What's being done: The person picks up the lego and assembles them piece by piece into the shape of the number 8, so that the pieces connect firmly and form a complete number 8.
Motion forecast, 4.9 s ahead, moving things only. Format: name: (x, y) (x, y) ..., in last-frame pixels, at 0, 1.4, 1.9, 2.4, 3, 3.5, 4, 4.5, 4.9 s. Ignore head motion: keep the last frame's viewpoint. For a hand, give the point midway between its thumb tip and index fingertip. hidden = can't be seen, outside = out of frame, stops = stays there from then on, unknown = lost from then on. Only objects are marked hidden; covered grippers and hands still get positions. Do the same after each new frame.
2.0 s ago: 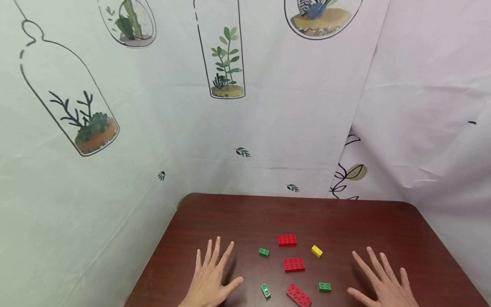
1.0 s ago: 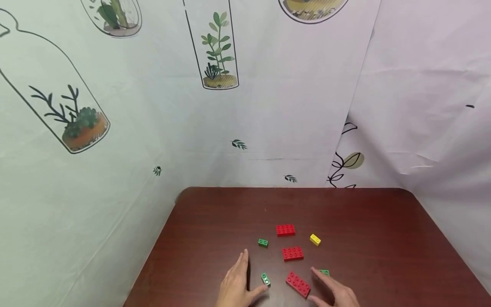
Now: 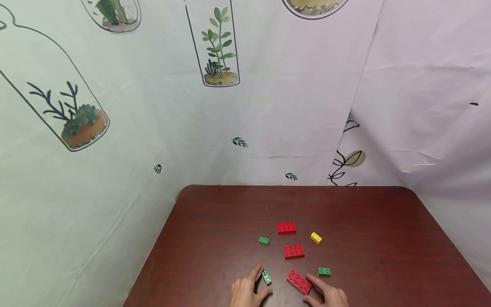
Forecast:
small green lego brick: (266, 278) (272, 272) (280, 278) (282, 279) stops
left hand: (264, 280) (269, 274) (279, 282) (283, 284) stops
right hand: (301, 293) (295, 290) (295, 289) (296, 288) (295, 286) (295, 286) (296, 284) (320, 258) (326, 262)

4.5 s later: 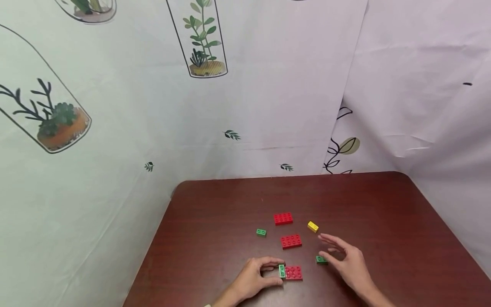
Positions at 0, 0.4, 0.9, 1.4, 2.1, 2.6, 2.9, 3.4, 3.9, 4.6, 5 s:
small green lego brick: (321, 259) (321, 259) (321, 259) (321, 264) (316, 263) (310, 260) (304, 262) (300, 267) stops
right hand: (317, 248) (323, 252) (323, 262) (323, 270) (313, 265) (307, 262) (301, 264) (297, 270) (296, 273) stops

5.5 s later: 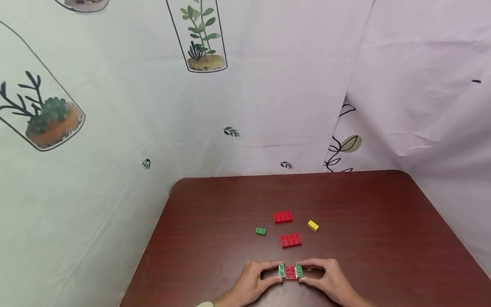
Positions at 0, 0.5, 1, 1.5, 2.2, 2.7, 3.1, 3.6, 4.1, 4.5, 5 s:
red 2x4 lego brick: (291, 240) (291, 240) (291, 240) (291, 240) (291, 240) (291, 241) (290, 238) (290, 247) (291, 261) (291, 266) (291, 267)
left hand: (281, 275) (283, 275) (276, 247) (282, 240) (286, 243) (285, 242) (283, 241) (283, 250) (283, 265) (284, 270) (283, 270)

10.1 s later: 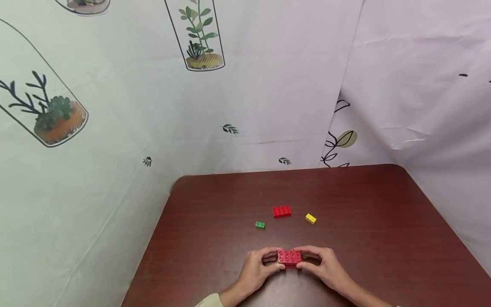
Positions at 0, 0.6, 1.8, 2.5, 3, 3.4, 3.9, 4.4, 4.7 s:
red 2x4 lego brick: (289, 257) (288, 246) stops
small yellow lego brick: (311, 218) (311, 218) (311, 218) (311, 218) (311, 218) (309, 219) (308, 224) (304, 229) (301, 230)
left hand: (282, 262) (282, 251) stops
right hand: (293, 262) (290, 251) (297, 244) (310, 219) (309, 220) (307, 221) (305, 226) (301, 232) (299, 234)

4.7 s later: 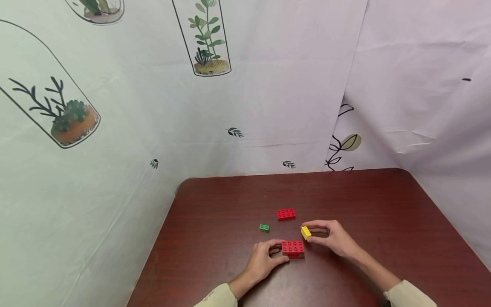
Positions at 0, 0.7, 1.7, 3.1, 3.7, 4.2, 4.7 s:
small yellow lego brick: (305, 232) (301, 242) stops
left hand: (287, 254) (287, 254) (287, 254) (267, 236) (261, 230) (266, 228) (266, 227)
right hand: (304, 236) (298, 246) (296, 248) stops

